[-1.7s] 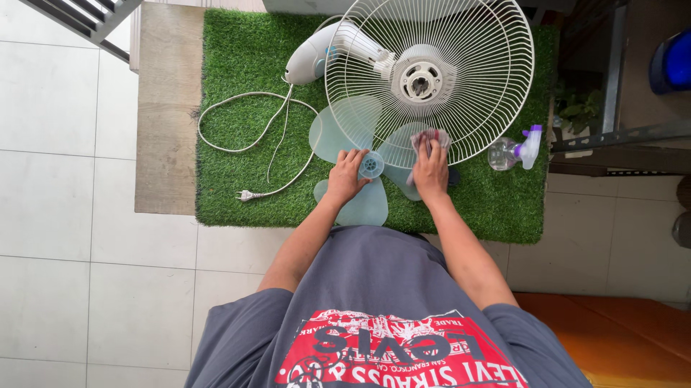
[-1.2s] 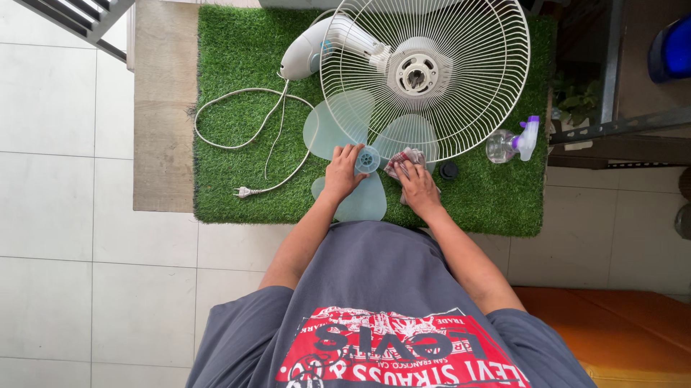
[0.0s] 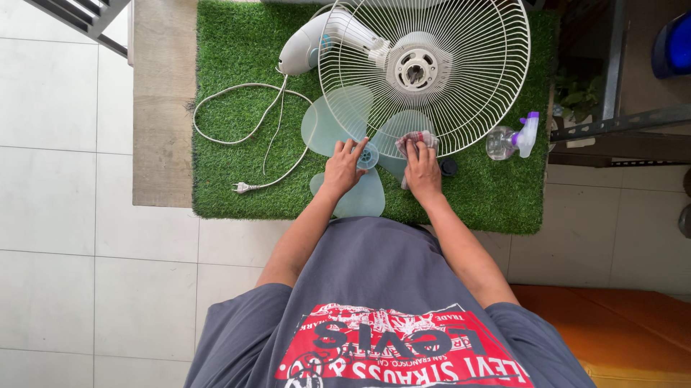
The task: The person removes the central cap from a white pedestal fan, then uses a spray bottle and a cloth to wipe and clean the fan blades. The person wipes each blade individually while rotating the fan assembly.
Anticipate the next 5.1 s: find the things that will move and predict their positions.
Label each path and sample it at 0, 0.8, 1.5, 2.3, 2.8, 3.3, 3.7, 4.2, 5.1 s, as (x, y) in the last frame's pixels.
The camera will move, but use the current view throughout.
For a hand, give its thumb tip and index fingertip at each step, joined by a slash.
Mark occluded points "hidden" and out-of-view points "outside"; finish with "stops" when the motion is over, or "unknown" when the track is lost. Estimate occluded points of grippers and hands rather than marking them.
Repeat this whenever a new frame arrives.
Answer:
pink striped cloth: (417, 145) (414, 137) (417, 143) (371, 151) (381, 152) (400, 160) (374, 155) (376, 157) (383, 162)
left hand: (364, 174)/(365, 138) (365, 174)/(366, 139) (367, 175)/(364, 139) (357, 186)/(353, 155) (358, 187)/(356, 153) (356, 188)/(355, 153) (360, 182)/(354, 146) (362, 176)/(354, 149) (364, 176)/(360, 147)
right hand: (409, 165)/(411, 143) (408, 156)/(404, 134) (409, 162)/(409, 141) (370, 172)/(364, 151) (379, 173)/(373, 151) (401, 175)/(393, 158) (380, 172)/(371, 155) (377, 178)/(369, 158) (388, 180)/(376, 162)

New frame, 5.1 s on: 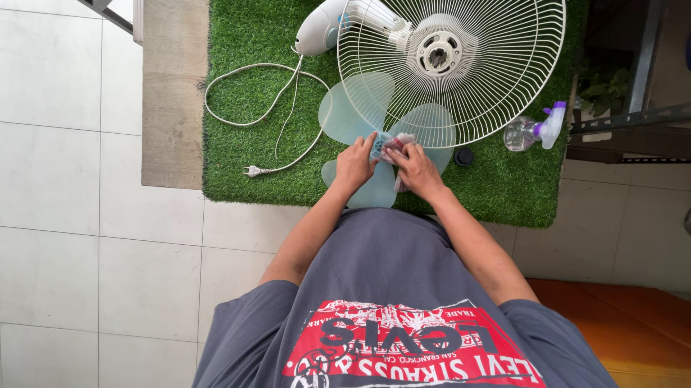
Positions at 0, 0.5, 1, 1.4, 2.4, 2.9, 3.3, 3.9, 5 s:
translucent blue three-blade fan propeller: (380, 147) (378, 140) (389, 117) (387, 127) (375, 136) (376, 138) (367, 140) (365, 147) (369, 138)
pink striped cloth: (398, 149) (457, 178) (488, 150) (423, 158) (416, 137) (404, 125) (448, 127) (404, 110) (439, 111)
left hand: (378, 163)/(374, 133) (378, 157)/(382, 122) (383, 135)/(389, 95) (357, 144)/(380, 109) (365, 151)/(372, 110) (370, 158)/(375, 120) (361, 151)/(360, 139) (358, 156)/(352, 149) (361, 149)/(361, 145)
right hand: (403, 168)/(391, 149) (462, 176)/(463, 163) (496, 154)/(501, 121) (428, 162)/(420, 147) (419, 150)/(414, 129) (407, 142)/(404, 118) (442, 140)/(446, 120) (396, 132)/(395, 109) (422, 124)/(432, 104)

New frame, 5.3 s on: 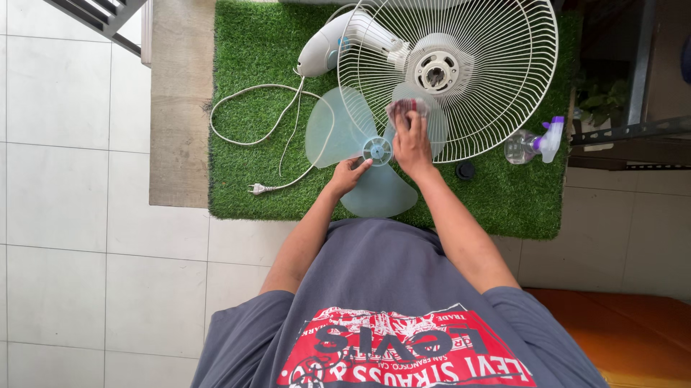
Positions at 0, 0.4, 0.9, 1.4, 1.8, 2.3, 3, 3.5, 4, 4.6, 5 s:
pink striped cloth: (407, 112) (436, 123) (416, 133) (419, 109) (426, 132) (400, 112) (410, 106) (432, 121) (423, 140) (418, 116) (444, 117)
right hand: (401, 134)/(401, 108) (424, 138)/(435, 114) (407, 151)/(410, 125) (411, 124)/(417, 99) (418, 147)/(422, 119) (397, 133)/(394, 108) (402, 126)/(406, 99) (420, 134)/(434, 107) (412, 156)/(421, 128) (411, 138)/(414, 108) (431, 137)/(441, 106)

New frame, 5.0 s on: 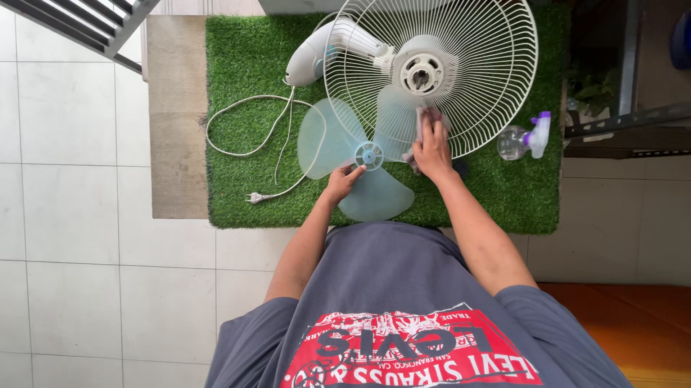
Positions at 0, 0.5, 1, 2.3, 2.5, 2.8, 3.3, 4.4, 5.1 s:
pink striped cloth: (429, 122) (404, 140) (417, 111) (408, 103) (395, 92) (386, 121) (419, 109) (426, 144) (420, 142)
right hand: (418, 142)/(425, 111) (403, 165)/(398, 136) (406, 136)/(412, 102) (398, 126)/(402, 96) (386, 112)/(390, 82) (385, 143)/(379, 117) (409, 133)/(418, 103) (411, 159)/(424, 134) (405, 158)/(421, 131)

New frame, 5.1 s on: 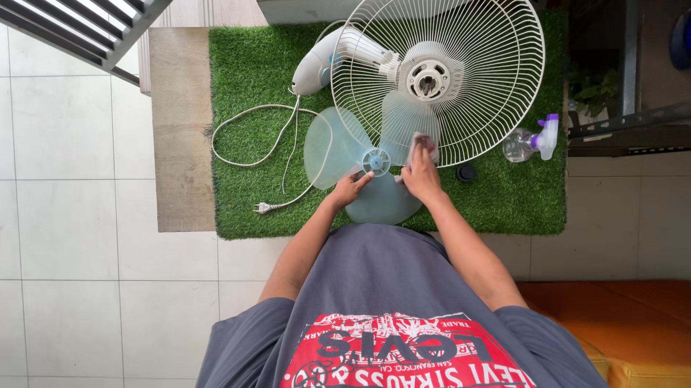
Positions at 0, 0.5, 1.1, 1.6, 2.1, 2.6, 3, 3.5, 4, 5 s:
pink striped cloth: (422, 149) (426, 153) (423, 128) (406, 116) (420, 136) (405, 145) (423, 131) (411, 159) (442, 125) (408, 117)
right hand: (407, 164)/(423, 137) (411, 150)/(438, 133) (411, 151)/(422, 120) (402, 142)/(399, 112) (419, 162)/(407, 138) (410, 169)/(394, 148) (417, 159)/(415, 132) (423, 175)/(407, 169) (439, 151)/(433, 123) (397, 139)/(404, 114)

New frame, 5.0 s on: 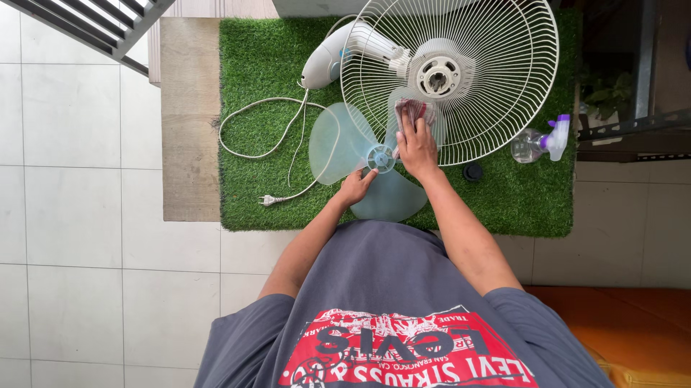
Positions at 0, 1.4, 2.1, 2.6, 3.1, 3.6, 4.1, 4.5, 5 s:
translucent blue three-blade fan propeller: (380, 158) (383, 159) (401, 161) (396, 158) (393, 156) (400, 155) (379, 152) (378, 149) (383, 148)
pink striped cloth: (412, 114) (389, 114) (373, 123) (380, 147) (353, 150) (349, 125) (370, 118) (368, 119) (371, 105)
left hand: (376, 171)/(368, 168) (307, 152)/(304, 151) (329, 148)/(343, 139) (317, 133)/(341, 130) (316, 128)/(338, 123) (329, 121)/(343, 117) (333, 140)/(332, 116) (348, 160)/(344, 128) (374, 162)/(362, 140)
right hand: (400, 136)/(408, 111) (384, 136)/(387, 115) (357, 139)/(367, 117) (364, 166)/(369, 142) (348, 169)/(347, 143) (345, 146)/(344, 122) (358, 132)/(369, 111) (358, 132)/(368, 109) (359, 119)/(368, 94)

